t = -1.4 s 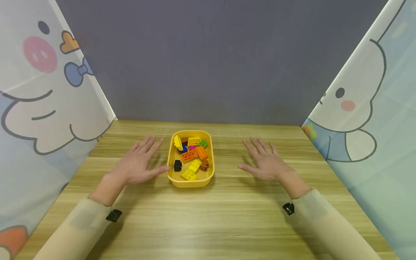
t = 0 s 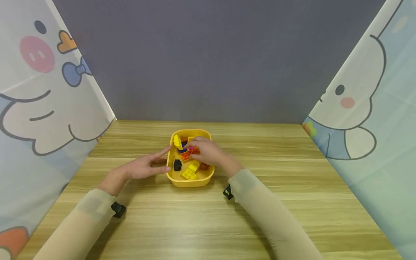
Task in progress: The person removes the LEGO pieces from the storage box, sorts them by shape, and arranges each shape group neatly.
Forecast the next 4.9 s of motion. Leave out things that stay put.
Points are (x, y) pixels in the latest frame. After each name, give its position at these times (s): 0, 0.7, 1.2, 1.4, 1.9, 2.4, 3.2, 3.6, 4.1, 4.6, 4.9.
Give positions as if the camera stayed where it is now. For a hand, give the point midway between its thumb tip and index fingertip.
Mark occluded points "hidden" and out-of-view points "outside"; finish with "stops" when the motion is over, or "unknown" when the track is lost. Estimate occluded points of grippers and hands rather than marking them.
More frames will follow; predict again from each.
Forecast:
orange LEGO brick: (187, 155) (188, 154) (187, 153) (185, 151) (189, 140) (220, 137) (235, 139) (229, 145) (225, 148) stops
right hand: (185, 154) (183, 157) (181, 155) (181, 152) (186, 139) (221, 134) (234, 138) (228, 145) (224, 147) stops

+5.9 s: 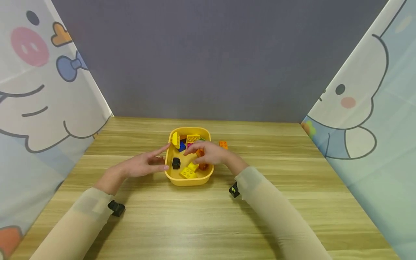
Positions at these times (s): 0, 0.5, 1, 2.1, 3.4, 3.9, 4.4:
yellow LEGO brick: (193, 166) (192, 165) (190, 162) (190, 155) (237, 137) (238, 146) (237, 146)
right hand: (187, 161) (187, 170) (187, 166) (184, 158) (236, 138) (237, 146) (236, 145)

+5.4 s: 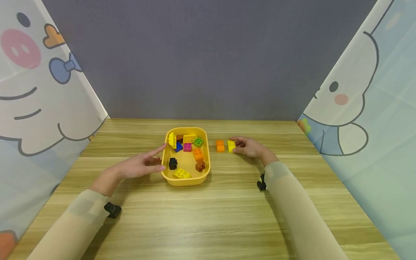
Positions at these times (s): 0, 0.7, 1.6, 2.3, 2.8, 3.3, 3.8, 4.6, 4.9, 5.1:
yellow LEGO brick: (182, 173) (182, 173) (182, 173) (182, 175) (181, 173) (181, 172) (180, 162) (195, 141) (215, 136) (226, 135)
right hand: (231, 145) (233, 142) (179, 159) (177, 175) (177, 173) (178, 175) (177, 164) (191, 143) (212, 138) (224, 136)

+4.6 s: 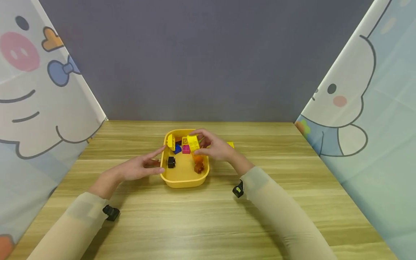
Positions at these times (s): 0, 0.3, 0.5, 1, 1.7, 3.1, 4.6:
yellow LEGO brick: (193, 143) (214, 138) (224, 137) (241, 139) (243, 146) stops
right hand: (190, 145) (210, 139) (222, 138) (240, 140) (243, 145) (242, 147) (188, 140)

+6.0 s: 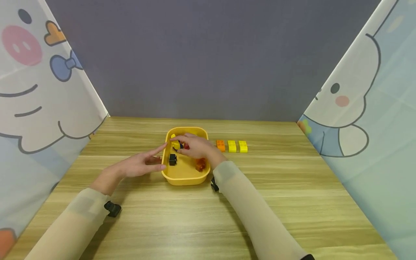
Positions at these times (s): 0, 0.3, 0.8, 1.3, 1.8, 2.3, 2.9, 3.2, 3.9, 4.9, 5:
yellow sloped LEGO brick: (175, 142) (180, 141) (180, 141) (181, 140) (183, 135) (228, 129) (256, 140) (257, 145) (255, 145) stops
right hand: (171, 147) (176, 146) (176, 141) (177, 142) (180, 136) (227, 129) (257, 140) (258, 145) (255, 145) stops

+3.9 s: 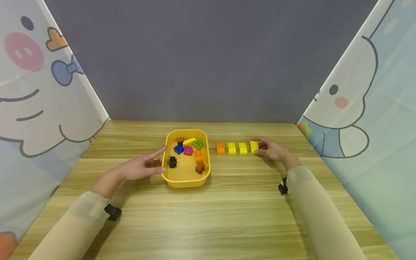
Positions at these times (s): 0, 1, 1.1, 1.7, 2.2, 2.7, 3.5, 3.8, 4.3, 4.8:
right hand: (255, 146) (254, 148) (254, 148) (256, 145) (240, 137) (195, 139) (185, 143) (182, 146) (180, 147) (179, 149)

